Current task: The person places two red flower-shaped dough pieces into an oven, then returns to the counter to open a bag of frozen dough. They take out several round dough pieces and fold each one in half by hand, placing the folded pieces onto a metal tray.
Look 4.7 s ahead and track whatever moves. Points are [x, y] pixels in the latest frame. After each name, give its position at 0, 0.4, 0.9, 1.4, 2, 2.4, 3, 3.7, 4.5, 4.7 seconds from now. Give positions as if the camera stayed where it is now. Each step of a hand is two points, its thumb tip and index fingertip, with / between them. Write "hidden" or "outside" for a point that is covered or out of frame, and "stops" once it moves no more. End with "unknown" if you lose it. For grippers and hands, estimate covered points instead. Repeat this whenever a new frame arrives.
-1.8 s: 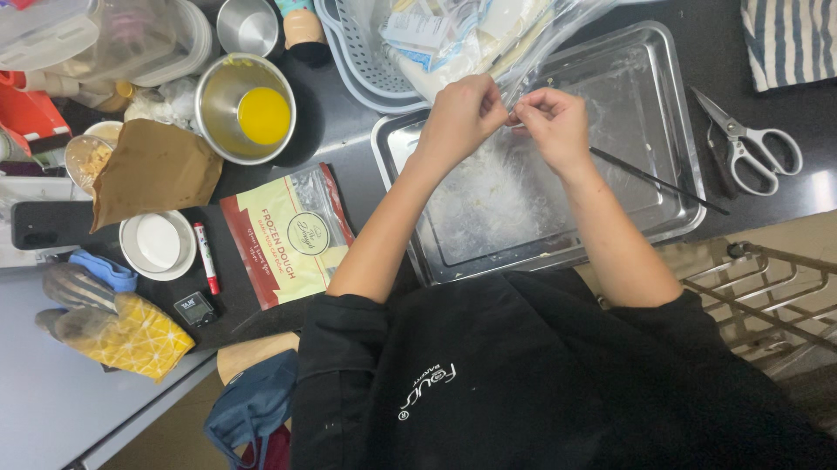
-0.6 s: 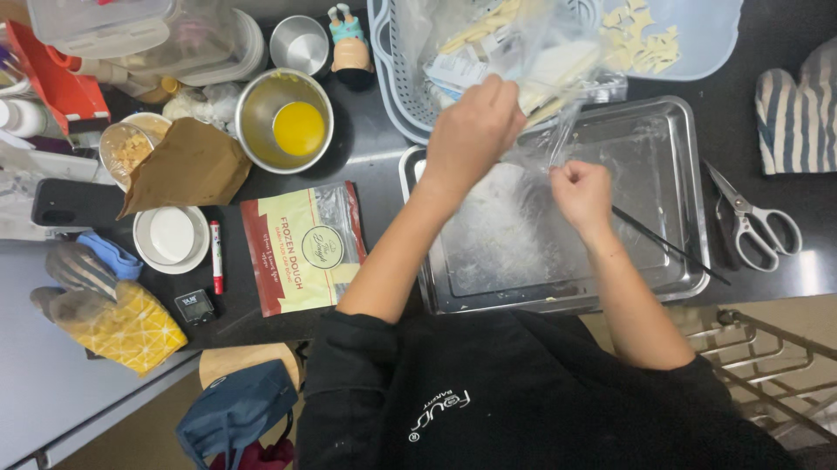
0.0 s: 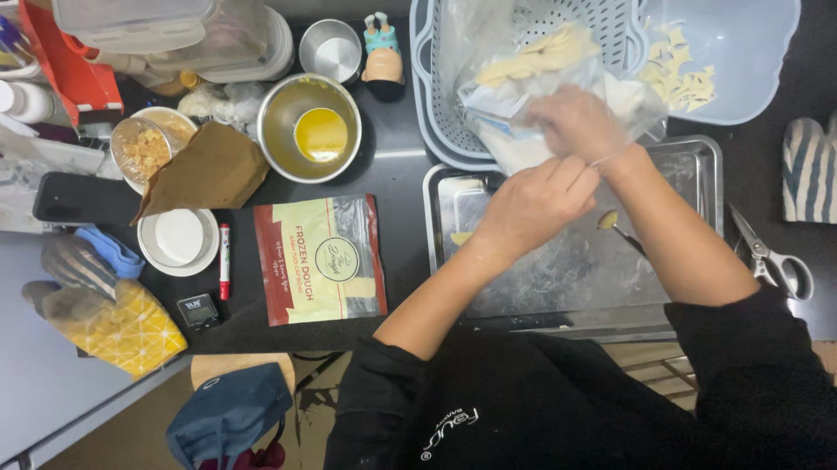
clear plastic zip bag of dough: [549, 94] [549, 91] [544, 85] [540, 90] [530, 82] [529, 86] [522, 91] [528, 87] [534, 95] [540, 100]
small stack of round dough pieces: hidden hidden hidden hidden hidden hidden [552, 87] [571, 120] [592, 158] [669, 159]
left hand: [585, 197]/[578, 187] [609, 199]/[596, 187] [596, 170]/[582, 161] [603, 171]/[586, 164] [583, 158]/[567, 153] [584, 162]/[568, 156] [593, 172]/[578, 170] [593, 164]/[577, 158] [547, 180]/[534, 178] [518, 181]/[518, 201]
right hand: [541, 123]/[534, 118] [542, 106]/[528, 62] [524, 73]/[522, 57] [524, 74]/[524, 63] [524, 62]/[521, 52] [497, 80]/[492, 67] [553, 76]/[538, 74] [511, 40]/[535, 24] [571, 164]/[566, 149] [637, 163]/[633, 153]

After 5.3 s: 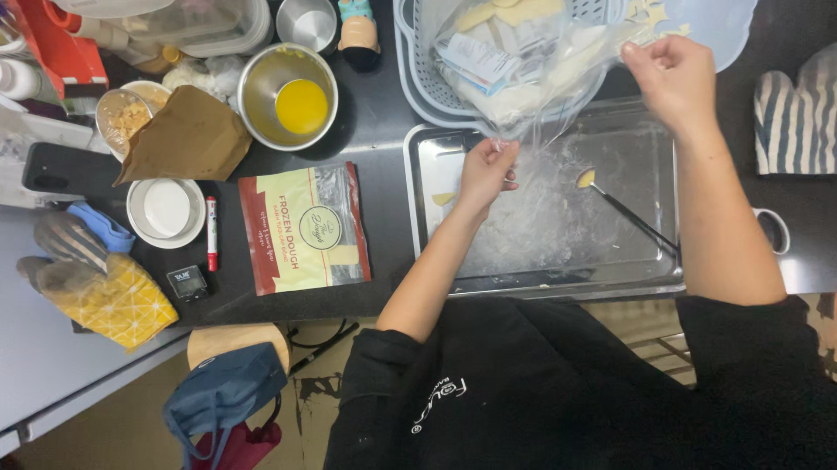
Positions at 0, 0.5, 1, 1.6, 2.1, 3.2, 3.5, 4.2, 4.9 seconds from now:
clear plastic zip bag of dough: [521, 59] [523, 64] [523, 44] [532, 17] outside [468, 139] stops
small stack of round dough pieces: [655, 128] [653, 145] [642, 103] [624, 31] outside [489, 287] [453, 285] [491, 249] [475, 244]
left hand: [518, 145]/[516, 150] [479, 165]/[467, 152] [494, 103]/[449, 91] [477, 90]/[509, 138] [465, 47]/[461, 41] [482, 265]/[499, 266] [465, 284]/[467, 266] [464, 286]/[457, 260] [462, 273]/[465, 254]
right hand: [629, 48]/[635, 62] [636, 118]/[636, 133] [582, 70]/[608, 77] [598, 3]/[581, 1] [587, 17]/[608, 9] [482, 304]/[478, 262] [461, 307]/[451, 271] [496, 259]/[503, 250] [480, 267]/[481, 257]

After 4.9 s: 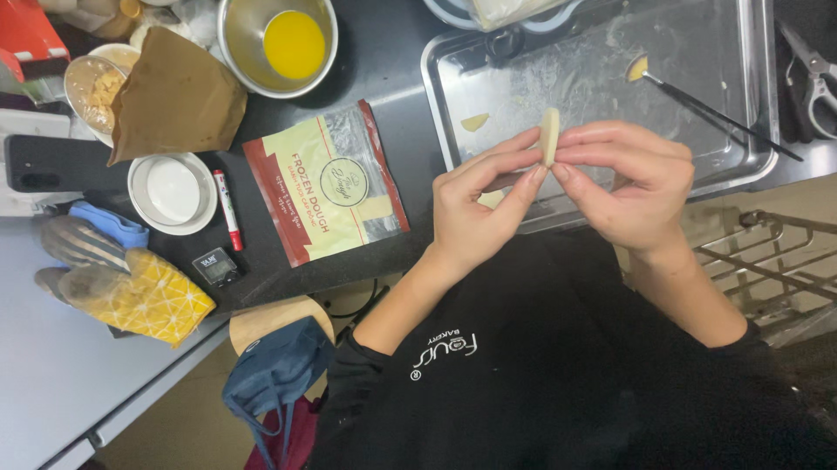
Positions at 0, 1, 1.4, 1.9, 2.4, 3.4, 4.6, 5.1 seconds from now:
small stack of round dough pieces: [551, 136] [556, 133] [555, 137] [562, 146] [560, 147] [506, 159] [480, 157] [474, 164]
left hand: [538, 175]/[539, 151] [541, 174]/[543, 155] [543, 176]/[543, 156] [553, 188]/[551, 169] [553, 188]/[548, 166] [509, 184]/[501, 186] [478, 179]/[477, 174] [477, 188]/[478, 177]
right hand: [558, 164]/[561, 149] [561, 162]/[564, 145] [564, 166]/[565, 149] [572, 179]/[575, 159] [575, 172]/[576, 160] [526, 171]/[532, 162] [491, 182]/[486, 170] [490, 182]/[486, 172]

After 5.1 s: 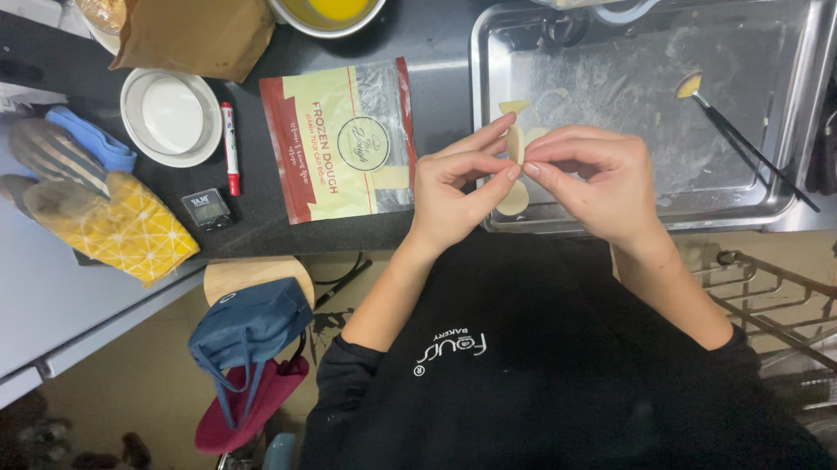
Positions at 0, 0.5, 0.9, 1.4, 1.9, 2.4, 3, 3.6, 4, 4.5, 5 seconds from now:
small stack of round dough pieces: [517, 146] [511, 155] [515, 159] [517, 156] [518, 145] [512, 152] [515, 151] [513, 147] [515, 147] [519, 149] [531, 158]
right hand: [530, 169]/[529, 158] [528, 174]/[527, 161] [533, 179]/[533, 165] [533, 182]/[534, 158] [532, 162]/[533, 147] [531, 179]/[530, 160] [534, 172]/[529, 158] [535, 170]/[530, 156] [535, 168]/[530, 155] [538, 172]/[536, 158] [553, 146]/[555, 141]

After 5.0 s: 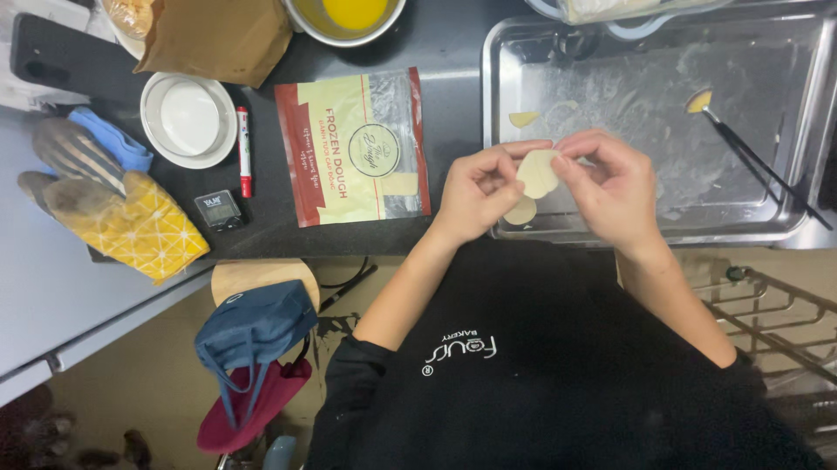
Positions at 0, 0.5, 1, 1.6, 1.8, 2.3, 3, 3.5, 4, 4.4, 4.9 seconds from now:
small stack of round dough pieces: [534, 172] [518, 149] [547, 148] [546, 153] [545, 153] [538, 145] [523, 147] [524, 152] [522, 156] stops
round dough piece: [540, 172] [552, 124] stops
left hand: [524, 182]/[512, 189] [516, 157]/[511, 166] [547, 174]/[549, 163] [546, 182]/[544, 174] [545, 183]/[544, 173] [546, 176]/[537, 159] [527, 174]/[525, 167] [524, 181]/[520, 175] [526, 182]/[514, 182] stops
right hand: [556, 161]/[559, 156] [591, 120]/[602, 104] [564, 170]/[562, 155] [566, 173]/[564, 161] [564, 173]/[563, 161] [558, 163]/[553, 152] [544, 171]/[539, 155] [542, 175]/[539, 162] [541, 177]/[538, 165] [545, 183]/[540, 170] [546, 182]/[539, 166]

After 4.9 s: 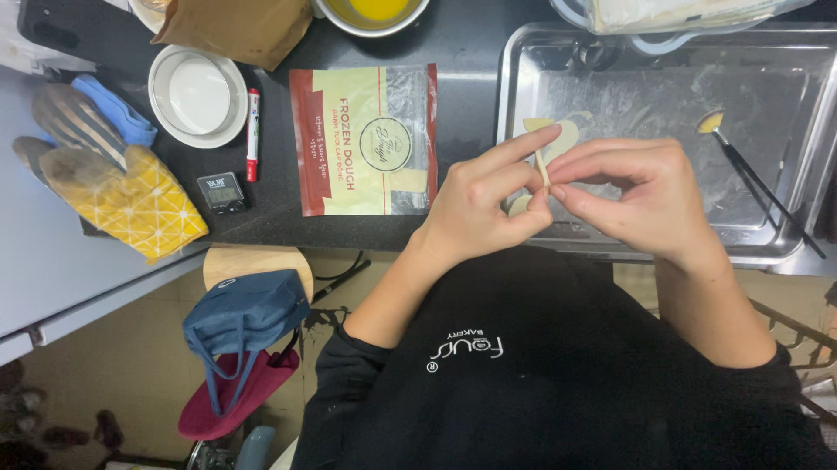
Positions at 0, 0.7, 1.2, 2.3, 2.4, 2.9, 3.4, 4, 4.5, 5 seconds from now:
small stack of round dough pieces: [541, 168] [536, 151] [524, 160] [551, 152] [559, 153] [573, 128] [576, 134] [569, 151] [571, 157] [568, 161]
round dough piece: hidden [545, 159] [594, 120] stops
left hand: [542, 195]/[532, 189] [539, 170]/[533, 169] [510, 165]/[506, 174] [550, 158]/[554, 148] [549, 154]/[555, 145] [559, 150]/[565, 126] [559, 165]/[567, 152] [568, 179]/[570, 171] [571, 186]/[573, 175] [569, 189]/[572, 178]
right hand: [563, 190]/[557, 174] [556, 171]/[557, 151] [616, 120]/[612, 118] [569, 158]/[574, 141] [573, 149]/[577, 134] [570, 148]/[580, 131] [582, 158]/[588, 153] [588, 172]/[590, 161] [592, 178]/[592, 164] [594, 184]/[588, 171]

